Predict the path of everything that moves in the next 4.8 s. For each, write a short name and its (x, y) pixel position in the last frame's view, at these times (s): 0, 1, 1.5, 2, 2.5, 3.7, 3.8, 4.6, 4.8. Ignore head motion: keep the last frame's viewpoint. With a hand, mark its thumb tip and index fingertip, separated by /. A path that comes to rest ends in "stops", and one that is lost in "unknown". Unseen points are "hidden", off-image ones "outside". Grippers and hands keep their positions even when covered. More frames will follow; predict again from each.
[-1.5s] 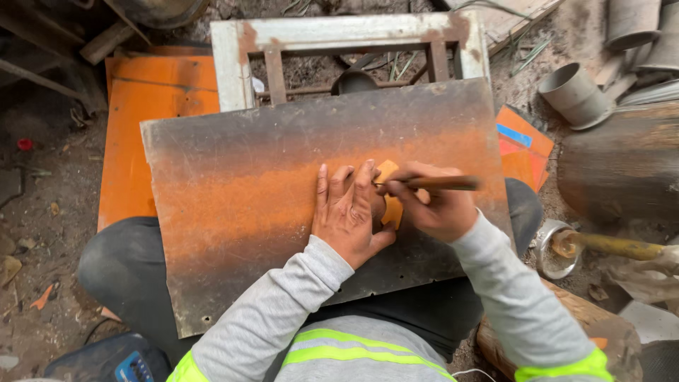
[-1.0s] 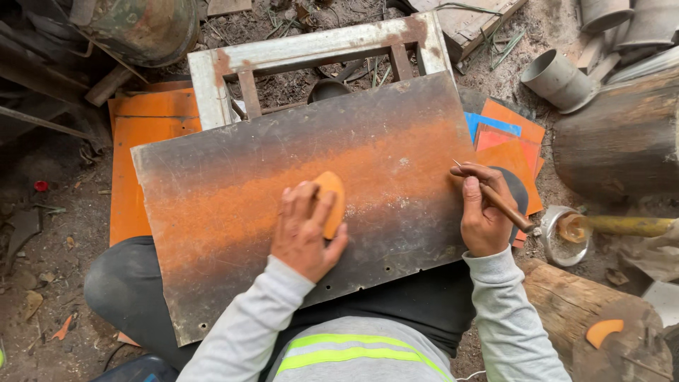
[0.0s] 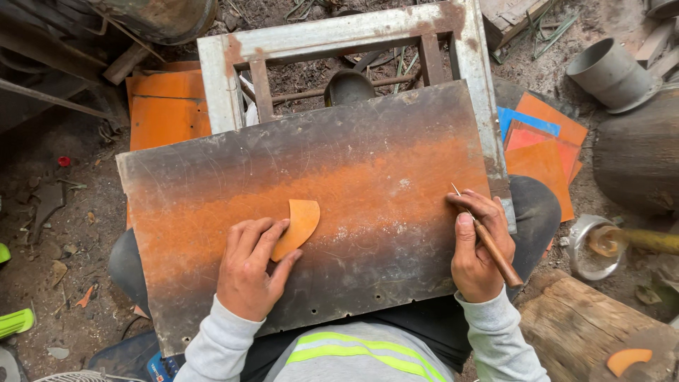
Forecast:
curved orange template piece: (299, 226) (318, 226) (405, 208) (406, 207) (404, 211) stops
wooden-handled scribe: (488, 241) (490, 248) (424, 251) (418, 252) (413, 254) stops
left hand: (295, 254)/(282, 220) (288, 220)/(293, 206) (319, 152)/(322, 137) (152, 187)/(128, 166) (354, 188)/(376, 170) (341, 185)/(375, 161) (323, 156)/(346, 137) (358, 198)/(383, 183) (357, 199)/(383, 183)
right hand: (462, 212)/(455, 200) (466, 216)/(461, 202) (400, 238)/(411, 215) (398, 240)/(408, 219) (393, 246)/(403, 221) (392, 246)/(399, 221) (394, 246)/(401, 222) (389, 249)/(397, 225) (388, 248)/(397, 224)

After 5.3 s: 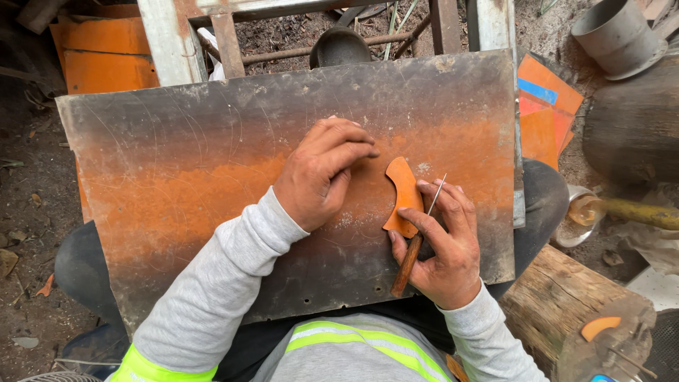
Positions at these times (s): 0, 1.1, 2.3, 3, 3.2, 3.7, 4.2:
left hand: (343, 166)/(368, 151) (349, 187)/(382, 162) (356, 191)/(389, 167) (353, 187)/(388, 166) (352, 186)/(388, 165) (326, 145)/(352, 116) (366, 207)/(392, 180)

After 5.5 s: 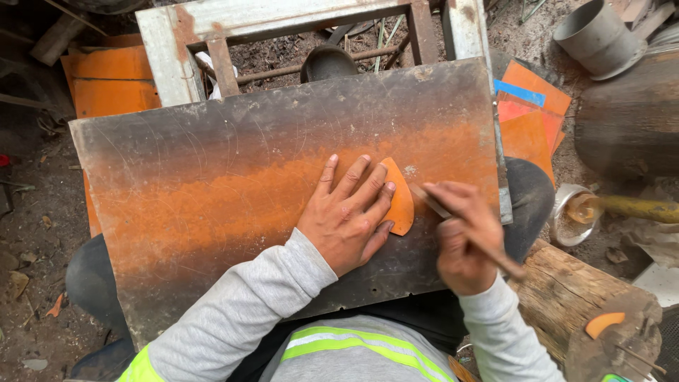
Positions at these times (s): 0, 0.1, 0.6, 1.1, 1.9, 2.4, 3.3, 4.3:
wooden-handled scribe: (469, 232) (507, 212) (470, 169) (460, 172) (454, 186) (458, 255) (430, 281) (452, 282)
left hand: (386, 227)/(389, 184) (387, 228)/(388, 184) (387, 230)/(390, 182) (386, 234)/(389, 185) (387, 237)/(390, 187) (387, 233)/(390, 186) (380, 206)/(382, 188) (382, 209)/(382, 189)
right hand: (439, 219)/(426, 202) (484, 191)/(449, 182) (429, 159)/(421, 156) (423, 160)/(412, 159) (423, 169)/(410, 167) (434, 223)/(425, 217) (405, 252)/(397, 245) (423, 249)/(421, 244)

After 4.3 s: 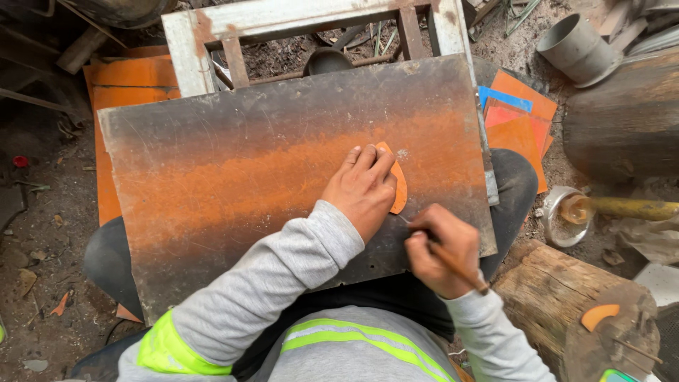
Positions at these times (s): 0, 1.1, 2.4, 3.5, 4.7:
large orange and black metal sheet: (299, 186) (299, 186) (299, 186) (299, 186) (284, 190)
curved orange template piece: (398, 181) hidden (390, 175) (384, 171) (328, 162)
wooden-handled scribe: (446, 256) (388, 85) (428, 155) (406, 152) (467, 203)
left hand: (380, 192)/(379, 174) (412, 197)/(403, 170) (383, 204)/(380, 140) (389, 207)/(374, 137) (318, 188)/(315, 173)
right hand: (418, 227)/(416, 221) (374, 121)/(378, 119) (397, 176)/(395, 174) (385, 154)/(385, 149) (441, 172)/(437, 163)

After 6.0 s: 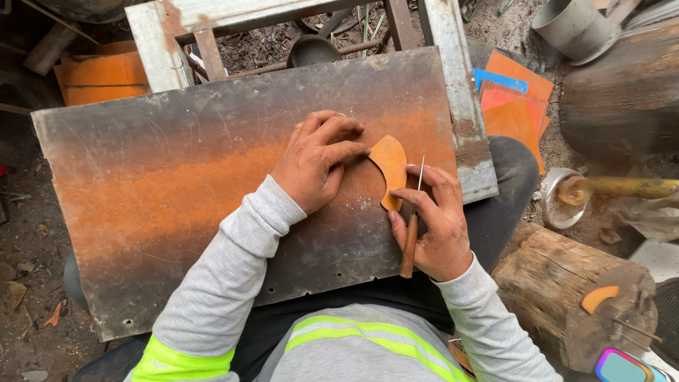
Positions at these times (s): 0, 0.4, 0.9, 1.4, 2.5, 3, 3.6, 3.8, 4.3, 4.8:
left hand: (343, 161)/(364, 149) (342, 160)/(365, 148) (339, 160)/(365, 141) (340, 166)/(361, 153) (354, 167)/(357, 152) (358, 160)/(359, 147) (357, 158)/(359, 145) (346, 151)/(353, 137) (358, 162)/(357, 149) (335, 139)/(344, 126)

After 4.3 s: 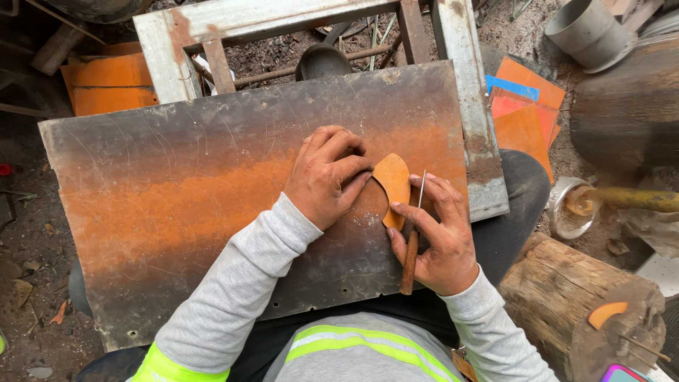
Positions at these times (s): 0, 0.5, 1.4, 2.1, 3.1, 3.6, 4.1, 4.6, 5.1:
wooden-handled scribe: (414, 238) (412, 236) (413, 237) (413, 235) (415, 237) (436, 222) (465, 146) (461, 164) (450, 262)
left hand: (366, 176)/(366, 163) (344, 154)/(353, 141) (358, 187)/(374, 171) (328, 159)/(341, 141) (372, 207)/(394, 181) (392, 225)/(390, 185) (390, 229)/(389, 191) (391, 231)/(392, 191) (393, 226)/(394, 186)
right hand: (391, 232)/(395, 207) (391, 232)/(395, 206) (391, 231)/(396, 206) (391, 231)/(396, 208) (395, 232)/(397, 207) (416, 220)/(413, 192) (429, 142)/(424, 143) (431, 154)/(418, 158) (433, 237)/(424, 231)

